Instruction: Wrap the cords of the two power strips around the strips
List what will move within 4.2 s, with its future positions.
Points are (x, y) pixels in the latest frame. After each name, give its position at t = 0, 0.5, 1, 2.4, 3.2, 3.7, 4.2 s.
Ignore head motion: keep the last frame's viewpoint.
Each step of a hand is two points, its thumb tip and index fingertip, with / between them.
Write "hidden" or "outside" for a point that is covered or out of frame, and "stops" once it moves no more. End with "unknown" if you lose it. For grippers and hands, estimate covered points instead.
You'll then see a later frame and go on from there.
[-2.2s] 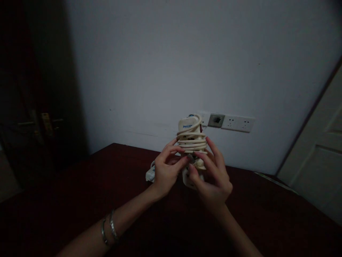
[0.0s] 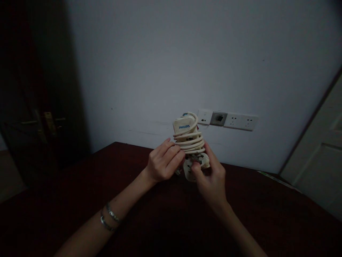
cream Philips power strip with cord: (191, 146) (187, 147) (186, 148) (189, 151) (191, 145) (188, 148) (188, 153)
left hand: (182, 158)/(188, 158) (183, 158)/(185, 156) (183, 158)/(185, 156) (187, 158)/(187, 156) (194, 157)/(188, 136) (189, 152)/(185, 139) (188, 153)/(184, 141)
right hand: (195, 162)/(202, 140) (190, 163)/(196, 141) (189, 162)/(196, 141) (189, 161)/(198, 144) (193, 159)/(206, 136) (189, 166)/(195, 136) (195, 163)/(196, 140)

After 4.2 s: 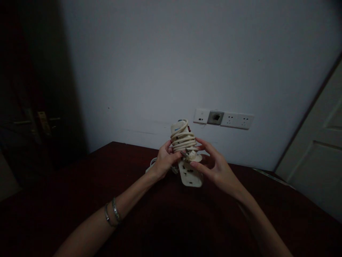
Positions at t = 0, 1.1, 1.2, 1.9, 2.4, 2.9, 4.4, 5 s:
cream Philips power strip with cord: (186, 151) (185, 156) (185, 157) (185, 167) (179, 156) (172, 154) (178, 147) (181, 148)
left hand: (186, 151)/(182, 140) (185, 158)/(182, 150) (185, 161)/(182, 150) (191, 163)/(190, 159) (181, 149)/(184, 154) (178, 150)/(171, 141) (174, 153)/(174, 134) (177, 155)/(174, 138)
right hand: (192, 161)/(193, 139) (195, 151)/(192, 150) (195, 152)/(194, 150) (204, 148)/(204, 149) (212, 148)/(211, 150) (183, 160)/(179, 150) (187, 159)/(185, 146) (186, 156)/(190, 151)

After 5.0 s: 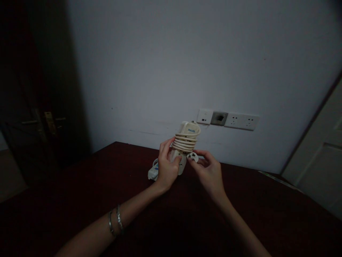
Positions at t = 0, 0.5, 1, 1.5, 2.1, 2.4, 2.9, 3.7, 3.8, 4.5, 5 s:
cream Philips power strip with cord: (184, 148) (184, 153) (183, 155) (187, 155) (187, 155) (187, 154) (187, 157) (190, 156) (190, 156) (192, 152) (189, 155)
left hand: (180, 156)/(176, 139) (188, 160)/(175, 143) (181, 152)/(175, 143) (184, 152)/(182, 139) (187, 152)/(179, 136) (182, 149)/(179, 137) (185, 149)/(180, 140) (186, 156)/(182, 146) (186, 157)/(181, 146) (197, 172)/(184, 135) (192, 175)/(185, 135)
right hand: (189, 158)/(193, 152) (192, 162)/(193, 155) (187, 163)/(188, 151) (189, 166)/(190, 151) (189, 163)/(193, 154) (188, 162)/(192, 155) (186, 164)/(193, 158) (188, 159)/(195, 155) (187, 160)/(195, 155) (191, 167)/(202, 139) (187, 172)/(196, 148)

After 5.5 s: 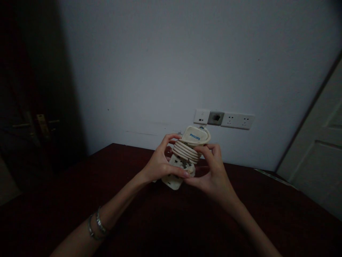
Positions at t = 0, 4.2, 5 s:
cream Philips power strip with cord: (184, 157) (263, 188) (263, 188)
white and blue power strip with cord: hidden (160, 169) (163, 160)
left hand: (189, 178)/(180, 140) (165, 168)/(163, 162) (165, 159)/(160, 151)
right hand: (183, 175)/(190, 152) (190, 181)/(191, 179) (184, 171)/(185, 168)

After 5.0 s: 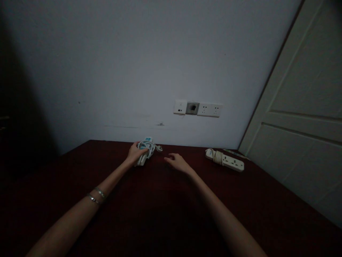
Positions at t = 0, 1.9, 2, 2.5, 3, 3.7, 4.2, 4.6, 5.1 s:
white and blue power strip with cord: (145, 151) (149, 147) (150, 147) (157, 146) (160, 149) (161, 147) (175, 142) (184, 139) (187, 139)
left hand: (147, 149)/(142, 142) (150, 146)/(142, 141) (152, 146)/(144, 141) (158, 148)/(149, 141) (158, 144)/(160, 145) (160, 145)/(158, 150) (153, 139)/(154, 136) (152, 139)/(150, 135) (153, 149)/(151, 152)
right hand: (164, 158)/(166, 155) (219, 151)/(222, 148) (209, 147)/(210, 144) (156, 158)/(159, 149) (156, 161)/(162, 149) (163, 161)/(164, 147) (181, 141)/(174, 143) (183, 140)/(182, 138) (189, 137)/(187, 138)

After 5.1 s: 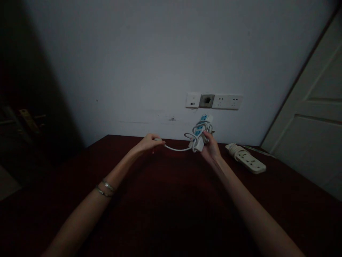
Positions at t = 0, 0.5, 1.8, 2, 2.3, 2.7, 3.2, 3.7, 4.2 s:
white and blue power strip with cord: (201, 133) (199, 130) (182, 139) (184, 138) (186, 137) (190, 134) (187, 140) stops
left hand: (166, 143)/(163, 145) (164, 167)/(164, 166) (170, 138)/(173, 145) (174, 148)/(174, 141) (175, 155)/(172, 142) (174, 145)/(170, 141) (171, 144)/(172, 140) (171, 144)/(171, 141) (172, 146)/(175, 142)
right hand: (204, 131)/(201, 131) (199, 132)/(199, 131) (178, 142)/(180, 139) (179, 141)/(182, 138) (180, 141)/(184, 137) (185, 140)/(186, 137) (187, 136)/(183, 139) (184, 136)/(183, 140) (183, 137)/(183, 140)

